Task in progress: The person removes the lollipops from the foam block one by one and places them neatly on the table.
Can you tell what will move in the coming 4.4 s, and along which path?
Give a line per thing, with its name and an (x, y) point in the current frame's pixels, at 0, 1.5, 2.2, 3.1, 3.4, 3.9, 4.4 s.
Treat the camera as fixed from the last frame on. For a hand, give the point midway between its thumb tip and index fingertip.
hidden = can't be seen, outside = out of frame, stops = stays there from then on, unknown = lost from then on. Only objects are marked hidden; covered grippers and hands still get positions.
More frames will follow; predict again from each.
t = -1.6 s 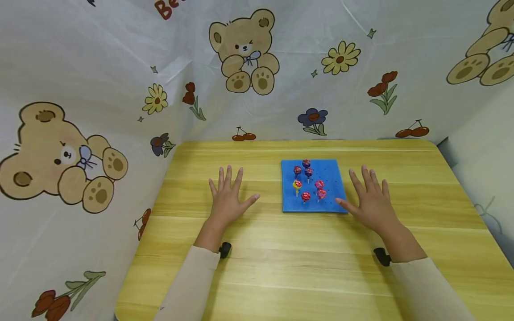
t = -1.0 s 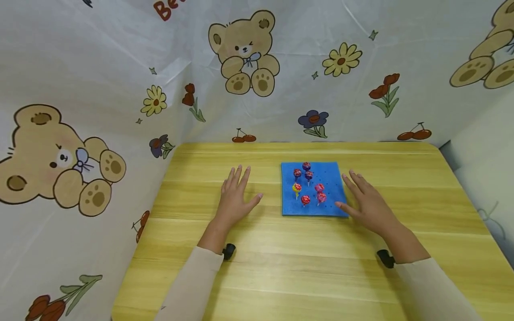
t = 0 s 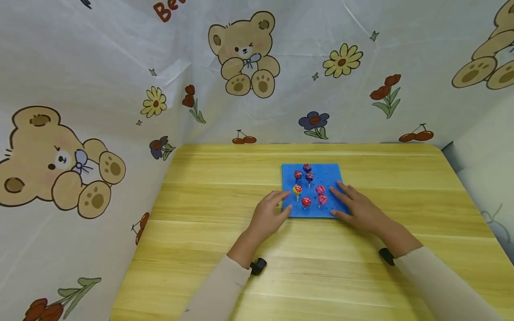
red lollipop: (306, 202) (307, 205) (306, 204) (301, 201) (294, 200) (285, 198) (281, 199)
left hand: (296, 201) (313, 206) (311, 205) (307, 202) (300, 201) (292, 197) (286, 197)

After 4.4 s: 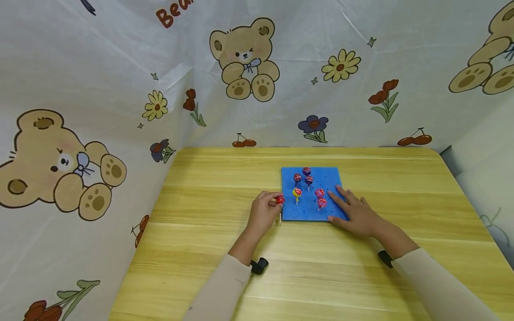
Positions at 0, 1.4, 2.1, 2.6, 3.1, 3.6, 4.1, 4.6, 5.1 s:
left hand: (286, 200) (283, 201) (280, 188) (290, 187) (298, 190) stops

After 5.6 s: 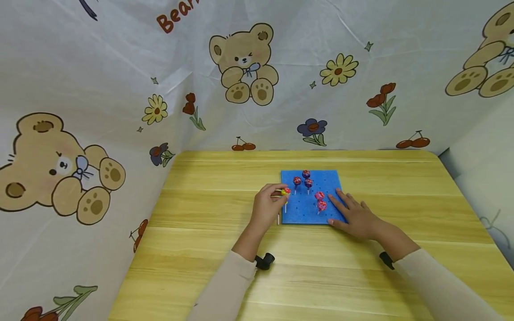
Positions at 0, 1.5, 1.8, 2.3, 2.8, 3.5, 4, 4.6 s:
yellow lollipop: (286, 193) (269, 203) stops
left hand: (292, 191) (274, 200) (275, 202) (274, 202) (272, 196) (279, 194) (293, 199) (310, 205)

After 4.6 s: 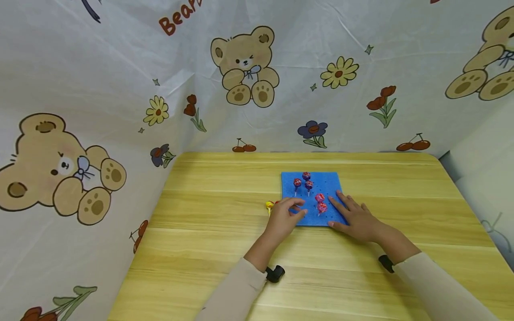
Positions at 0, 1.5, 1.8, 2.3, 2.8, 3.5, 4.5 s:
pink lollipop: (322, 208) (323, 208) (323, 208) (324, 204) (316, 203) (292, 201) (264, 198)
left hand: (311, 207) (329, 208) (329, 208) (330, 204) (323, 203) (298, 200) (269, 196)

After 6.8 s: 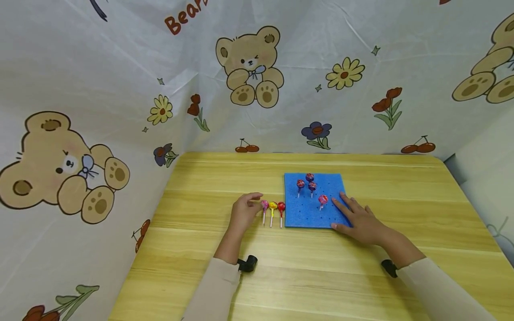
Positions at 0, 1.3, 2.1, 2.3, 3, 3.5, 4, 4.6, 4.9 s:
pink lollipop: (323, 200) (323, 200) (323, 200) (323, 200) (323, 200) (324, 201) (323, 199) (317, 197) (308, 196)
left hand: (266, 200) (284, 194) (311, 202) (316, 202) (328, 200) (330, 202) (331, 200) (325, 196) (314, 195)

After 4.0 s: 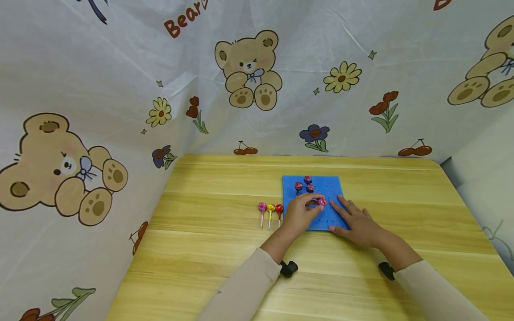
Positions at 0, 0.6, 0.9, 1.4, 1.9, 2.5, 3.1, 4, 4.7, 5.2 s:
pink lollipop: (321, 202) (315, 199) (306, 198) (287, 195) (269, 192) (257, 195) (253, 203) (254, 205) (255, 208) hidden
left hand: (329, 202) (323, 198) (312, 197) (295, 194) (277, 190) (263, 192) (259, 202) (259, 203) (261, 193) (270, 191)

